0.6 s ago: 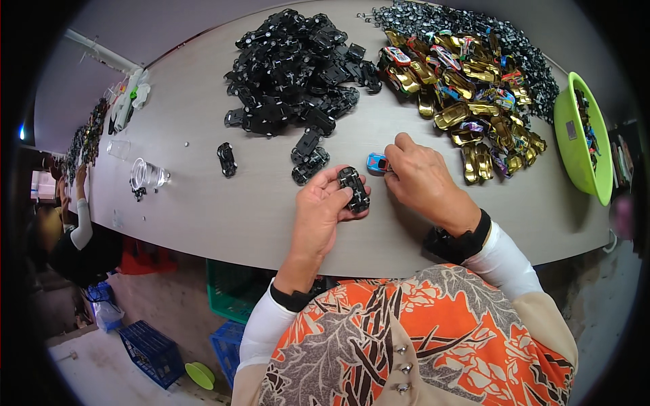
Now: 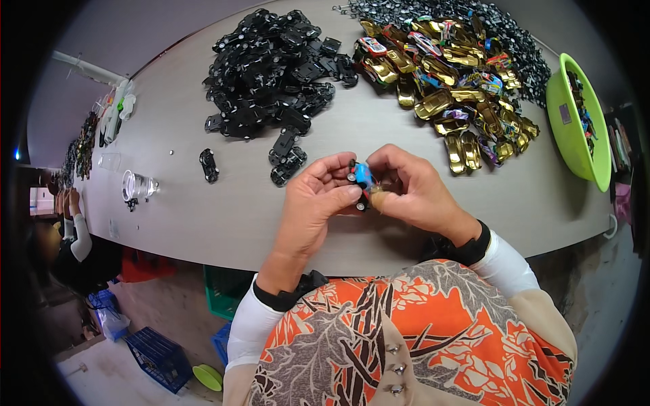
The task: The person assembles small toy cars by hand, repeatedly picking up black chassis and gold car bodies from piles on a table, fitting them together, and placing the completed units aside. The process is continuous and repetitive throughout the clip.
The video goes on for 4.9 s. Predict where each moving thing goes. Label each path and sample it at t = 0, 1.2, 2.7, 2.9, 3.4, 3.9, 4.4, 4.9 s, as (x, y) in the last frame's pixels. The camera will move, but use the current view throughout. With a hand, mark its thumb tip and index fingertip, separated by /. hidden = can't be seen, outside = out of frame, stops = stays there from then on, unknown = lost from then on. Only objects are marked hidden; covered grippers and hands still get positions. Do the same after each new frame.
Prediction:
black toy car chassis: (356, 188) (364, 187) (377, 212) (373, 210) (371, 210) (369, 213) (364, 226) (361, 221)
blue and gold toy car body: (365, 180) (371, 179) (375, 212) (373, 211) (370, 214) (369, 213) (370, 215) (361, 216)
small metal tool: hidden hidden (391, 204) (390, 202) (386, 209) (388, 212) (383, 197) (379, 218)
left hand: (355, 185)/(353, 158) (366, 199)/(363, 158) (373, 223)/(371, 208) (368, 220)/(368, 205) (364, 219)/(363, 205) (365, 220)/(364, 208) (370, 228)/(373, 214) (375, 230)/(373, 221)
right hand: (375, 194)/(370, 173) (381, 197)/(368, 168) (383, 221)/(390, 203) (381, 224)/(386, 204) (378, 221)/(384, 207) (378, 215)/(384, 206) (385, 210)/(386, 198) (387, 220)/(391, 215)

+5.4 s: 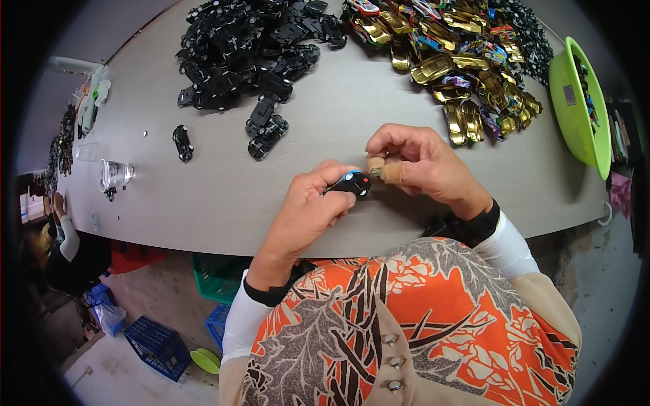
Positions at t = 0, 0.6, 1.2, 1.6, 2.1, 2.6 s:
black toy car chassis: (349, 186) (336, 188) (349, 207) (327, 234) hidden hidden
blue and gold toy car body: (349, 177) (339, 185) (345, 203) (324, 230) hidden hidden
small metal tool: (376, 173) (374, 184) (369, 204) hidden hidden hidden
left hand: (356, 200)/(364, 182) (343, 180)/(344, 170) (361, 211)/(363, 200) (330, 238)/(333, 229) (225, 260)/(218, 248) (263, 114)/(255, 102)
right hand: (381, 171)/(373, 164) (387, 188)/(383, 185) (374, 208)/(372, 203) (357, 217)/(351, 208) (427, 82)/(421, 79) (426, 91)/(420, 84)

